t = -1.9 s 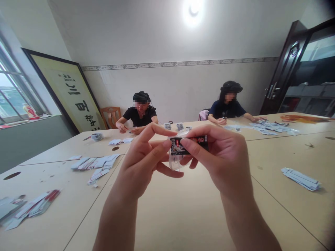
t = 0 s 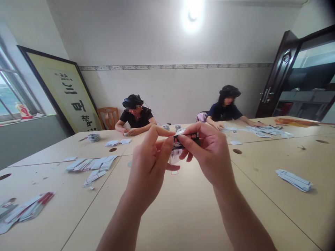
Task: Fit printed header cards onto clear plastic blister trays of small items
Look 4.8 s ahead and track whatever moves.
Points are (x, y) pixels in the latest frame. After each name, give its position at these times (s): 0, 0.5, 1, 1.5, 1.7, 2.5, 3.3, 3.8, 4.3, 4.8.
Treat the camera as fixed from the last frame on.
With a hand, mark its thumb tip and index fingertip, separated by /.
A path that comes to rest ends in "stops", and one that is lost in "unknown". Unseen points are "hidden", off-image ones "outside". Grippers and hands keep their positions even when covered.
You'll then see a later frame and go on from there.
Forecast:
black printed header label: (186, 141) (183, 143) (184, 138) (180, 135) (176, 134) stops
clear plastic blister tray: (177, 153) (177, 154) (177, 148) (177, 146) (175, 144) (174, 143) (174, 141) (176, 141) stops
left hand: (176, 138)/(174, 141) (173, 141)/(174, 143) (178, 135)/(173, 139) (174, 131)/(170, 135) (170, 130)/(167, 134) (168, 128)/(163, 132) (170, 127)/(165, 130) (171, 128)/(167, 131) (172, 129)/(166, 133) (171, 132)/(167, 137)
right hand: (178, 135)/(182, 139) (175, 139)/(180, 139) (175, 134)/(182, 137) (177, 133)/(189, 130) (180, 130)/(190, 131) (183, 129)/(186, 137) (182, 131)/(186, 140) (185, 125)/(188, 135) (184, 125)/(186, 133) (182, 125)/(186, 134)

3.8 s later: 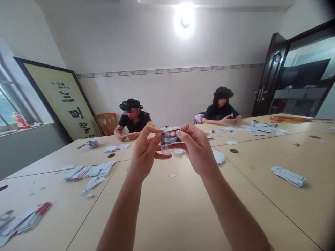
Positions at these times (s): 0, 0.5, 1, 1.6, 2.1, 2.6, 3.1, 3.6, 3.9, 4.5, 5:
black printed header label: (170, 137) (170, 137) (169, 138) (167, 139) (167, 141) (170, 142) (170, 143) (172, 145) (168, 145) (170, 144) (159, 138)
clear plastic blister tray: (169, 144) (169, 145) (169, 147) (167, 148) (167, 150) (169, 150) (169, 152) (172, 154) (170, 154) (171, 153) (161, 145)
left hand: (164, 132)/(161, 135) (164, 134)/(159, 138) (163, 137)/(160, 141) (159, 136)/(157, 141) (159, 139)/(155, 144) (164, 144)/(162, 148) (165, 144)/(163, 145) (164, 142)/(161, 147) (158, 142)/(156, 143) (160, 137)/(160, 140) (158, 144)/(150, 136)
right hand: (177, 130)/(180, 138) (176, 129)/(179, 137) (174, 129)/(178, 138) (174, 132)/(178, 139) (175, 133)/(178, 138) (176, 132)/(178, 140) (176, 132)/(179, 141) (176, 135)/(186, 147) (176, 143)/(191, 147) (179, 136)/(180, 139) (176, 150)/(167, 128)

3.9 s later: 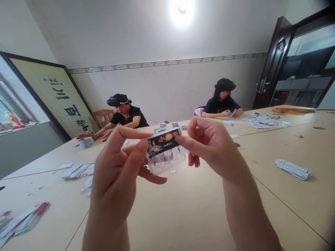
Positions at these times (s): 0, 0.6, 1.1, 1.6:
black printed header label: (164, 142) (166, 141) (154, 133) (154, 135)
clear plastic blister tray: (166, 153) (168, 152) (156, 142) (153, 142)
left hand: (150, 138)/(150, 141) (153, 133)/(154, 136) (152, 141)/(143, 132) (150, 139)/(148, 129)
right hand: (173, 139)/(191, 144) (176, 131)/(178, 134) (173, 147)/(163, 123) (157, 153)/(149, 127)

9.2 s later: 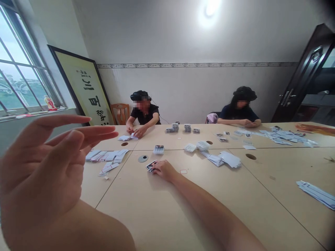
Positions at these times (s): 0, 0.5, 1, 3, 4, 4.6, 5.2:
black printed card with white edge: (152, 167) (161, 139) (175, 128) (145, 112) (171, 137) (175, 168) (175, 168)
clear plastic blister tray: (203, 145) (203, 145) (203, 145) (195, 131) (186, 160) (192, 145) (183, 139)
right hand: (151, 172)/(152, 170) (159, 144)/(157, 140) (167, 137)/(165, 125) (199, 129)/(197, 131) (184, 153)/(185, 154) (192, 140)/(192, 140) (188, 137)/(183, 133)

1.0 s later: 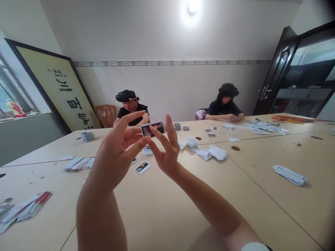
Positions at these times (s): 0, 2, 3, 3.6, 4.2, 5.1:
black printed card with white edge: (153, 130) (122, 115) (157, 138) (164, 169) stops
clear plastic blister tray: (192, 142) (182, 130) (175, 159) (178, 144) (166, 139) (159, 138)
left hand: (150, 135)/(145, 116) (126, 125)/(116, 114) (155, 140)/(159, 138) (171, 138)/(170, 144) (177, 143)/(173, 141) (167, 142)/(166, 150)
right hand: (150, 139)/(147, 127) (187, 128)/(184, 130) (173, 153)/(175, 153) (180, 139)/(179, 139) (172, 137)/(167, 133) (158, 134)/(162, 135)

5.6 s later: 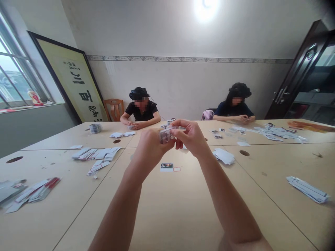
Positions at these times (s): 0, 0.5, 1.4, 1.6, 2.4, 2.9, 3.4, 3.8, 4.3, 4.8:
right hand: (170, 131)/(170, 131) (170, 132)/(172, 132) (167, 131)/(164, 132) (166, 131)/(166, 132) (167, 130)/(167, 132) (171, 132)/(170, 133) (169, 130)/(167, 130) (172, 131)/(169, 129) (172, 129)/(164, 125) (173, 129)/(168, 126)

